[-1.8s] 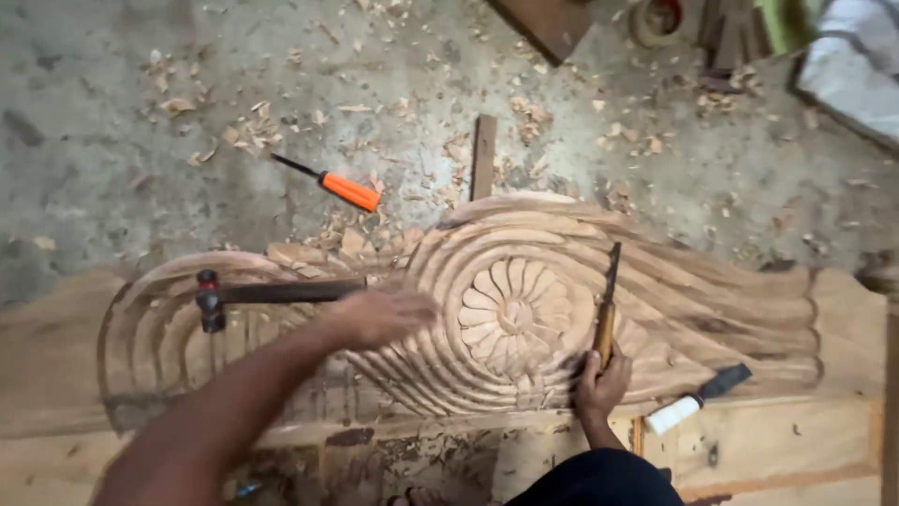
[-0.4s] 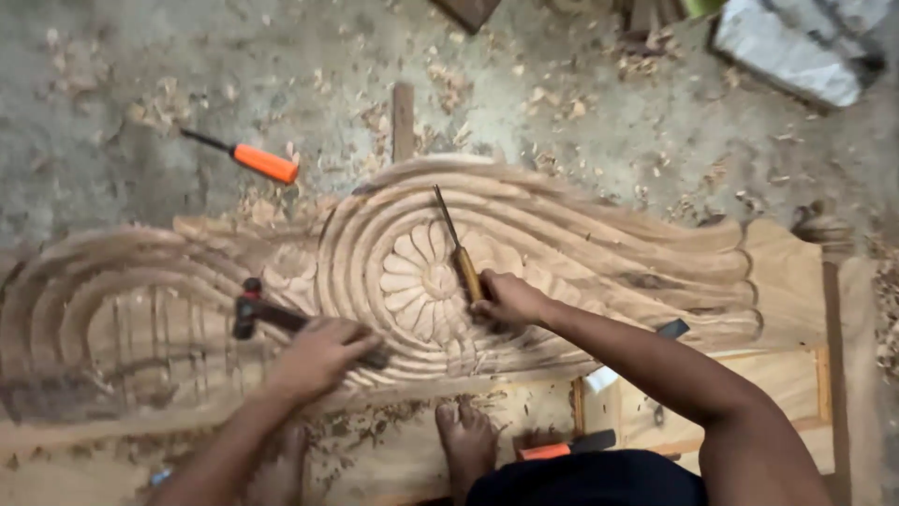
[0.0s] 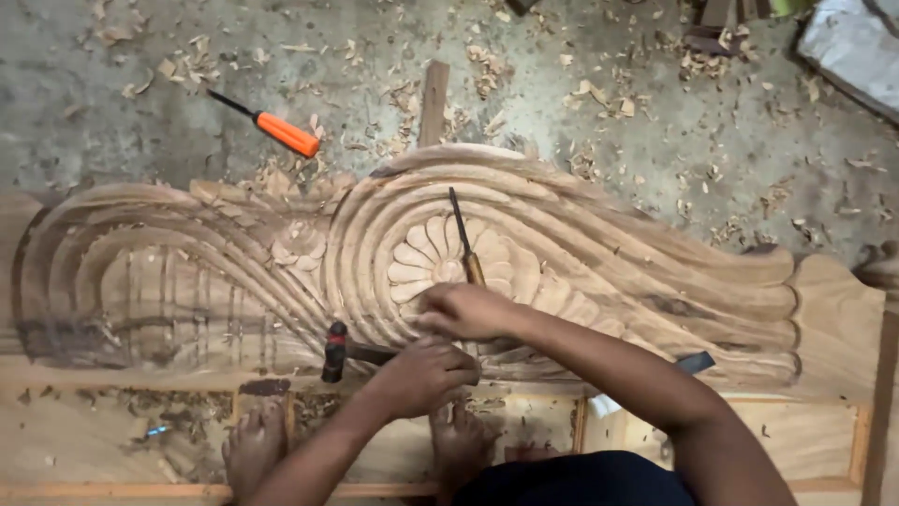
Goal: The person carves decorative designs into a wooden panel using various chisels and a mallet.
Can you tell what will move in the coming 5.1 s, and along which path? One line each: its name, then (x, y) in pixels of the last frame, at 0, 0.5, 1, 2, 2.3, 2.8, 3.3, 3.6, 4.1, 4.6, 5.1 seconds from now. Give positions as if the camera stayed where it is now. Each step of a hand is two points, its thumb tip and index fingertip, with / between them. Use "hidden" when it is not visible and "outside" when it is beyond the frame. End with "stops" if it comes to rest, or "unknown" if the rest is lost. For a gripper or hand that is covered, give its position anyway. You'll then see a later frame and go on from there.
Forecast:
red and black ball-peen hammer: (377, 356) (396, 363) (549, 308) (554, 248) (553, 246) (561, 242) (604, 137) (539, 114) (527, 106) (495, 98) (467, 101)
wooden-handled chisel: (469, 257) (477, 268) (377, 178) (457, 164) (469, 167) (479, 192) (477, 174) (472, 169) (463, 170) (451, 172) (436, 180)
left hand: (458, 394)/(471, 376) (470, 264)/(490, 251) (401, 185)/(402, 180) (472, 130)/(474, 133) (496, 139)/(494, 146) (515, 182)/(522, 160) (504, 151)/(509, 146) (497, 145)/(498, 145) (489, 143)/(490, 141) (472, 141)/(471, 140) (451, 143)/(450, 145)
right hand: (422, 326)/(425, 311) (410, 382)/(401, 340) (532, 316)/(533, 278) (538, 259)/(541, 248) (537, 257)/(539, 247) (553, 255)/(558, 232) (586, 148)/(597, 144) (539, 137)/(538, 124) (523, 129)/(518, 117) (497, 121)/(484, 103) (479, 115)/(472, 108)

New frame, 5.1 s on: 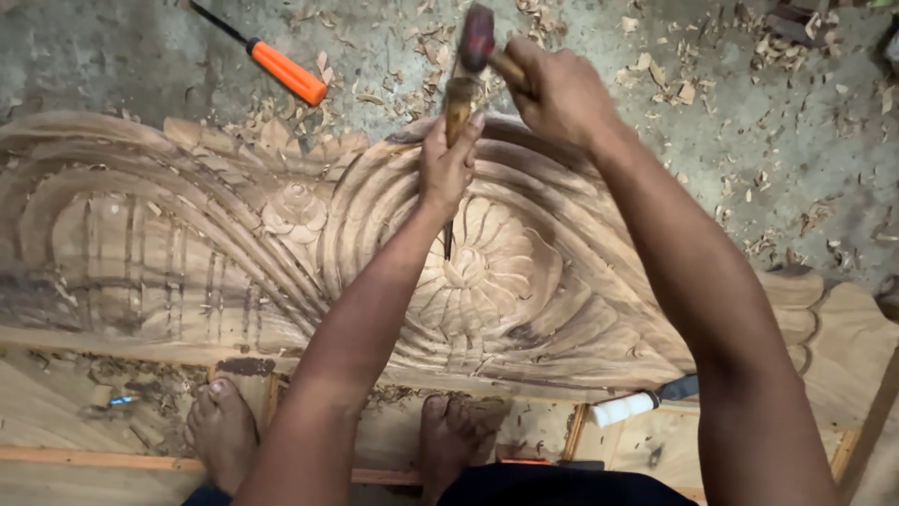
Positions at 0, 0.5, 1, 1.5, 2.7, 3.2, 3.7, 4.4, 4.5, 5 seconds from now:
red and black ball-peen hammer: (514, 70) (488, 86) (442, 95) (398, 76) (362, 117) (296, 118) (331, 126) (339, 125) (358, 138) (418, 144)
wooden-handled chisel: (454, 162) (429, 172) (407, 175) (396, 175) (366, 205) (365, 212) (363, 216) (384, 218) (389, 219) (411, 218)
left hand: (481, 120)/(478, 120) (445, 121)/(441, 127) (412, 123)/(409, 120) (397, 132)/(390, 126) (346, 161)/(327, 153) (331, 172)/(327, 166) (339, 187)/(326, 181) (359, 183)/(347, 170) (365, 182)/(350, 172) (409, 184)/(401, 180)
right hand: (522, 89)/(516, 79) (479, 82)/(470, 74) (431, 82)/(424, 65) (407, 95)/(391, 79) (342, 119)/(328, 105) (311, 144)/(297, 120) (303, 148)/(299, 132) (327, 145)/(326, 113) (345, 156)/(347, 123) (407, 143)/(411, 133)

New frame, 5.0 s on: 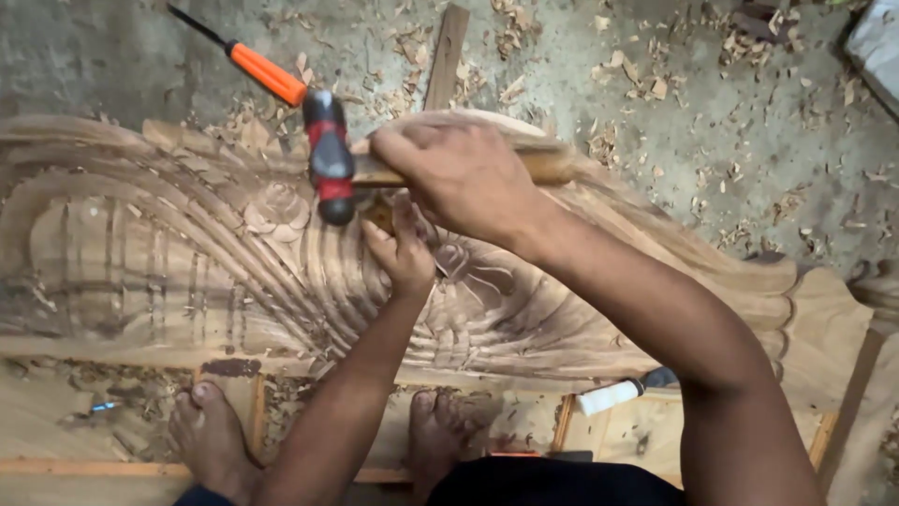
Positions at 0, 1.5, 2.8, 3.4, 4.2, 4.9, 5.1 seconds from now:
red and black ball-peen hammer: (407, 169) (575, 247) (567, 250) (569, 251) (567, 96) (558, 111) (567, 94)
wooden-handled chisel: (403, 236) (428, 313) (469, 172) (463, 172) (476, 177) (488, 181) (495, 179)
left hand: (400, 203)/(392, 199) (434, 323)/(451, 302) (488, 130)/(474, 120) (468, 131)/(459, 132) (493, 135)/(481, 131) (513, 134)/(503, 134) (525, 138)/(513, 133)
right hand: (396, 169)/(400, 159) (562, 255)/(571, 243) (559, 257)/(572, 241) (561, 261)/(574, 244) (553, 117)/(557, 72) (545, 114)/(533, 92) (560, 108)/(547, 79)

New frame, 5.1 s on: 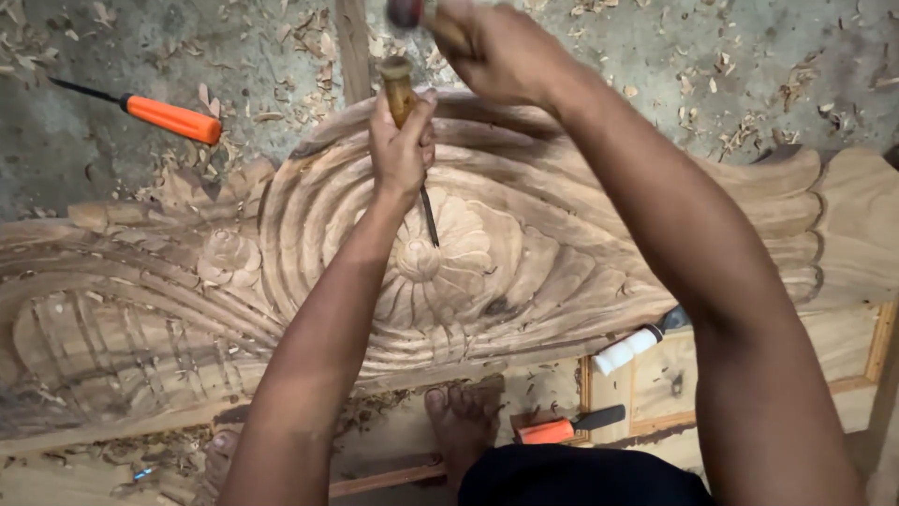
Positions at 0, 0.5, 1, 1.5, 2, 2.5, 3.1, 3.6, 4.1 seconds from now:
red and black ball-peen hammer: (452, 31) (488, 31) (542, 52) (570, 86) (579, 124) (642, 125) (647, 129) (603, 149) (579, 159)
wooden-handled chisel: (414, 152) (428, 153) (455, 153) (481, 159) (486, 171) (498, 178) (501, 185) (499, 183) (483, 191)
left hand: (428, 97)/(417, 94) (449, 95)/(439, 99) (485, 103)/(479, 105) (523, 118)/(518, 118) (540, 137)/(531, 135) (554, 159)/(544, 155) (555, 169)/(550, 165) (544, 175)/(547, 169) (532, 179)/(532, 171)
right hand: (451, 50)/(423, 22) (479, 54)/(461, 18) (520, 71)/(515, 44) (569, 116)/(558, 87) (582, 130)/(585, 113) (608, 133)/(617, 117) (611, 141)/(619, 121) (595, 173)/(597, 144) (584, 162)/(590, 141)

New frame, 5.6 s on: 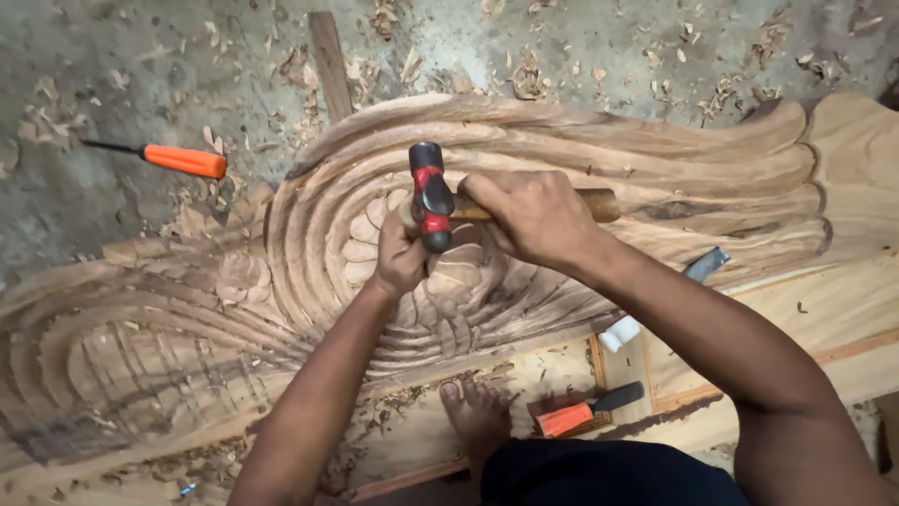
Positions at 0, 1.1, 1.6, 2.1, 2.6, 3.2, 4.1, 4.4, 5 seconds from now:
red and black ball-peen hammer: (492, 205) (532, 194) (475, 183) (477, 165) (493, 143) (516, 160) (528, 212) (532, 210) (445, 183)
wooden-handled chisel: (413, 229) (395, 217) (419, 242) (430, 220) (438, 202) (401, 233) (376, 234) (377, 239) (389, 239)
left hand: (440, 236)/(444, 230) (401, 188)/(400, 192) (424, 210)/(422, 209) (445, 192)/(436, 178) (458, 173)/(454, 169) (413, 192)/(412, 193) (385, 205)/(378, 212) (390, 214)/(386, 220) (407, 222)/(408, 210)
right hand: (481, 222)/(479, 197) (526, 209)/(528, 187) (467, 187)/(460, 170) (492, 174)/(486, 158) (503, 154)/(496, 137) (515, 178)/(509, 155) (523, 229)/(524, 214) (524, 231)/(521, 213) (467, 182)/(455, 176)

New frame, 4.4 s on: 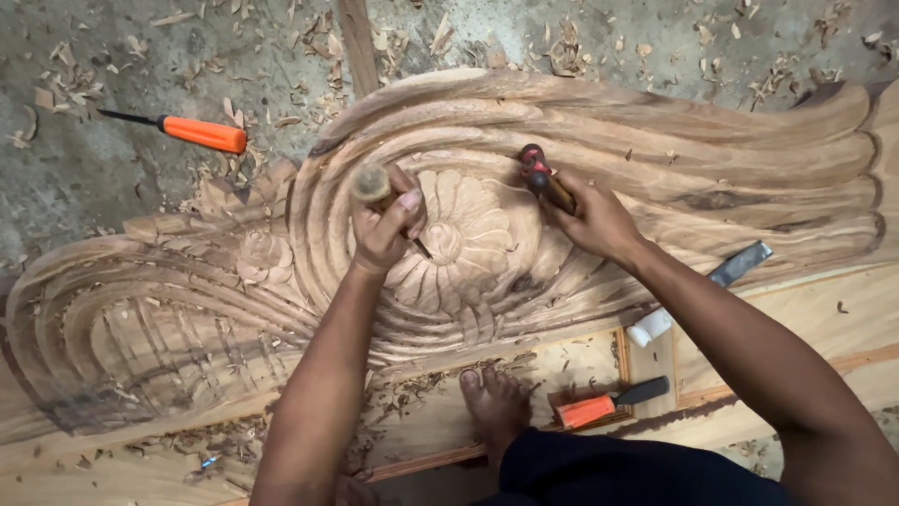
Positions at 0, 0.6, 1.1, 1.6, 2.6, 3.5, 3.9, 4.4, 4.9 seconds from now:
red and black ball-peen hammer: (558, 193) (471, 158) (422, 139) (363, 146) (348, 150) (529, 168) (528, 170) (527, 175) (493, 116)
wooden-handled chisel: (396, 215) (408, 216) (395, 213) (373, 215) (358, 240) (331, 227) (330, 227) (332, 224) (338, 203)
left hand: (410, 190)/(405, 196) (427, 199)/(429, 186) (404, 183)/(405, 187) (369, 179)/(365, 178) (310, 188)/(325, 201) (283, 203)/(291, 205) (273, 206)/(298, 216) (289, 200)/(297, 200) (311, 163)/(312, 178)
right hand: (548, 214)/(546, 196) (495, 158)/(483, 150) (440, 135)/(426, 124) (394, 145)/(369, 131) (377, 156)/(352, 135) (527, 184)/(529, 160) (527, 186)/(530, 161) (526, 189)/(527, 162) (491, 129)/(469, 108)

